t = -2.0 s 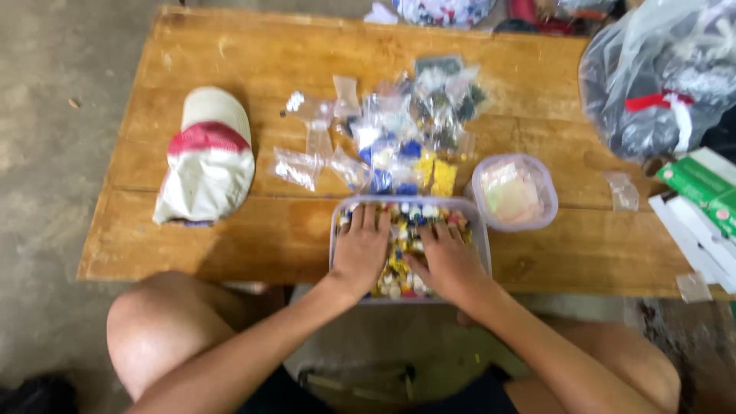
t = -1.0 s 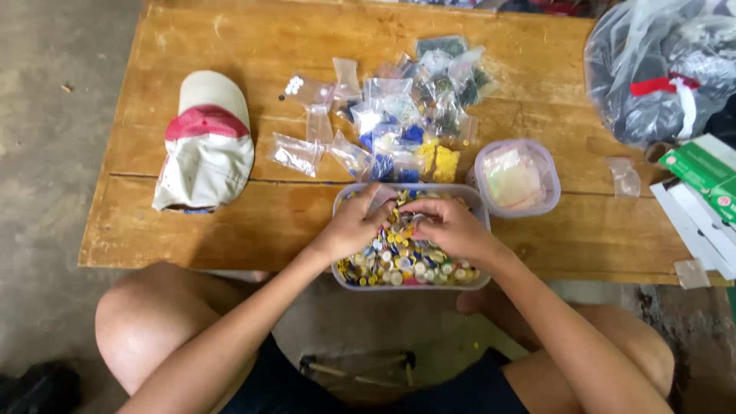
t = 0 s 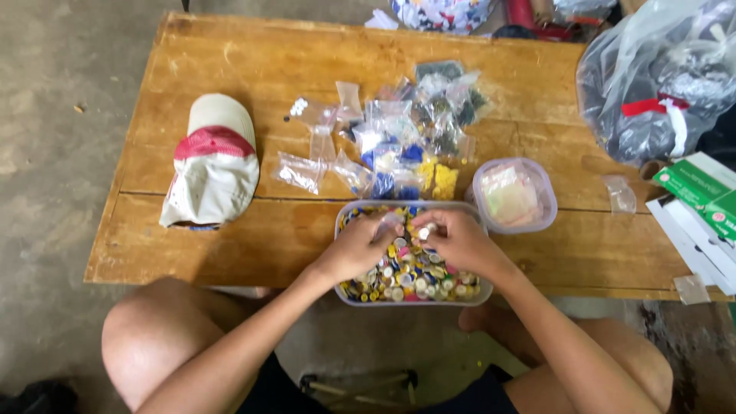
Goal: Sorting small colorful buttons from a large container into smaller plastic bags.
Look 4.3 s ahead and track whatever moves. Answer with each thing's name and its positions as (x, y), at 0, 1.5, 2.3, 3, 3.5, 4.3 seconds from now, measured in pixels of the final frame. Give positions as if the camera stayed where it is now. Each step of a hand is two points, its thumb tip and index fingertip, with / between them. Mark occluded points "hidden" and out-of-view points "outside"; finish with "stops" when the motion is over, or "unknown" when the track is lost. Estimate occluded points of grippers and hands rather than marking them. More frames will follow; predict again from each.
small clear plastic bag: (388, 223) (386, 220) (390, 227) (379, 215) (387, 229) (371, 200)
left hand: (393, 229)/(397, 223) (408, 232)/(404, 230) (403, 230)/(405, 221) (390, 223)/(393, 226) (399, 227)/(401, 215) (393, 204)/(399, 210)
right hand: (432, 241)/(414, 227) (421, 234)/(415, 222) (416, 244)/(429, 244) (424, 234)/(414, 230) (432, 229)/(422, 220) (423, 231)/(409, 228)

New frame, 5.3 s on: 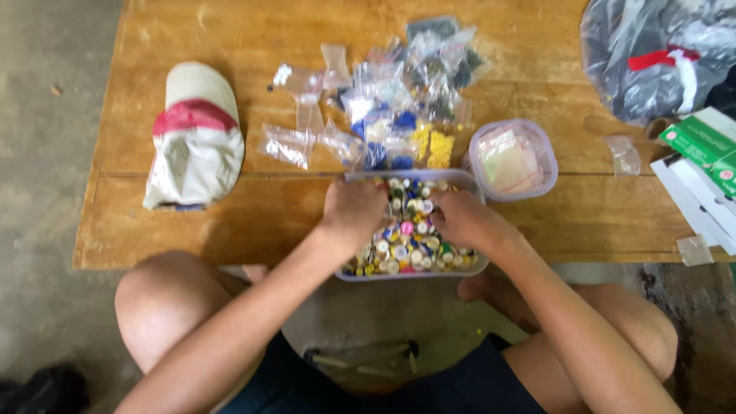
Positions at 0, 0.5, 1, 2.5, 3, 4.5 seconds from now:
small clear plastic bag: hidden hidden hidden (384, 199) (384, 201) (375, 179)
left hand: (388, 217)/(375, 204) (367, 214)/(367, 207) (386, 231)/(368, 214) (398, 212)/(384, 204) (389, 216)/(383, 204) (396, 191)/(395, 184)
right hand: (428, 219)/(432, 206) (434, 216)/(433, 195) (425, 215)/(429, 208) (396, 216)/(399, 208) (398, 214)/(396, 203) (401, 197)/(400, 190)

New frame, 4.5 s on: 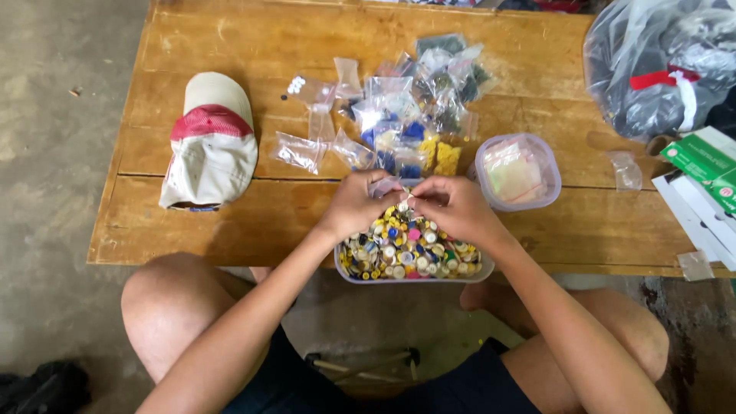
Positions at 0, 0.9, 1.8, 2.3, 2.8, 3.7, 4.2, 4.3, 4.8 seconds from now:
small clear plastic bag: (385, 186) (393, 210) (396, 209) (400, 210) (398, 200) (394, 207) (394, 198) (386, 193) (376, 190)
small white button: hidden hidden hidden hidden hidden (427, 187) (424, 194) (421, 194) (409, 192)
left hand: (405, 199)/(404, 192) (386, 214)/(395, 208) (380, 209)/(396, 193) (375, 214)/(386, 209) (394, 212)/(396, 204) (380, 211)/(393, 205) (398, 205)/(403, 199) (399, 204)/(404, 197) (400, 196)/(403, 187)
right hand: (410, 204)/(409, 198) (434, 205)/(427, 196) (434, 204)/(426, 192) (427, 202)/(424, 194) (430, 206)/(428, 197) (429, 197)/(428, 185) (428, 200)/(424, 189) (427, 199)/(424, 187) (416, 201)/(407, 190)

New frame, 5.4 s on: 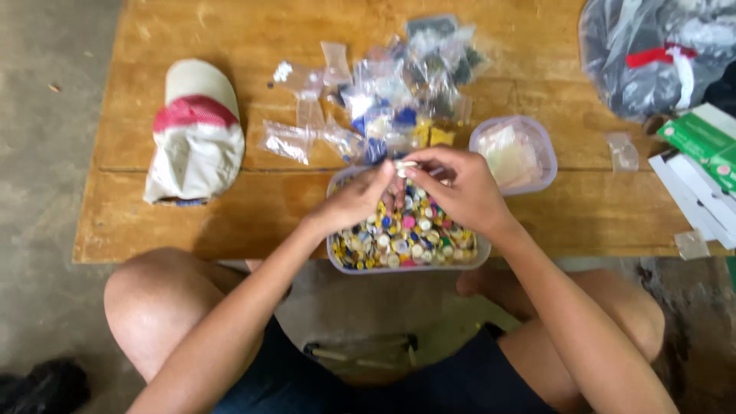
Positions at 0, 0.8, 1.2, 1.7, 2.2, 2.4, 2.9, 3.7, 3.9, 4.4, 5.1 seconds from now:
small clear plastic bag: (372, 172) (379, 170) (384, 179) (376, 174) (365, 169) (382, 200) (385, 195) (392, 200) (389, 201) (400, 220) (396, 220)
small white button: hidden hidden hidden hidden hidden hidden hidden hidden (419, 201) (422, 223) (420, 224)
left hand: (394, 159)/(408, 187) (405, 178)/(397, 187) (407, 198)/(398, 181) (403, 183)/(401, 182) (397, 172)/(385, 182) (394, 208)/(389, 190) (394, 209)/(389, 192) (401, 211)/(398, 201) (396, 220)/(393, 199) (407, 237)/(409, 223) (399, 233)/(407, 214)
right hand: (409, 170)/(405, 154) (422, 167)/(419, 158) (400, 178)/(394, 167) (392, 167)/(382, 170) (433, 214)/(430, 211) (431, 211)/(429, 207) (427, 210)/(424, 200) (419, 202)/(417, 198) (423, 198)/(419, 195) (431, 219)/(425, 214) (422, 233)/(424, 222)

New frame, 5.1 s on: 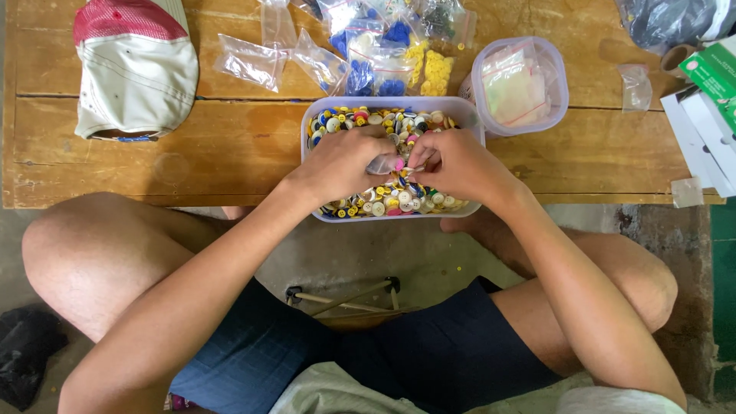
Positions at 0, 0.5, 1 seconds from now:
small clear plastic bag: (383, 164) (381, 135) (373, 120)
small white button: (409, 169) (405, 138) (413, 118)
left hand: (386, 180)/(395, 158) (401, 149)/(405, 142) (404, 130)/(404, 128)
right hand: (411, 179)/(414, 167) (410, 154)/(406, 136) (415, 119)/(410, 115)

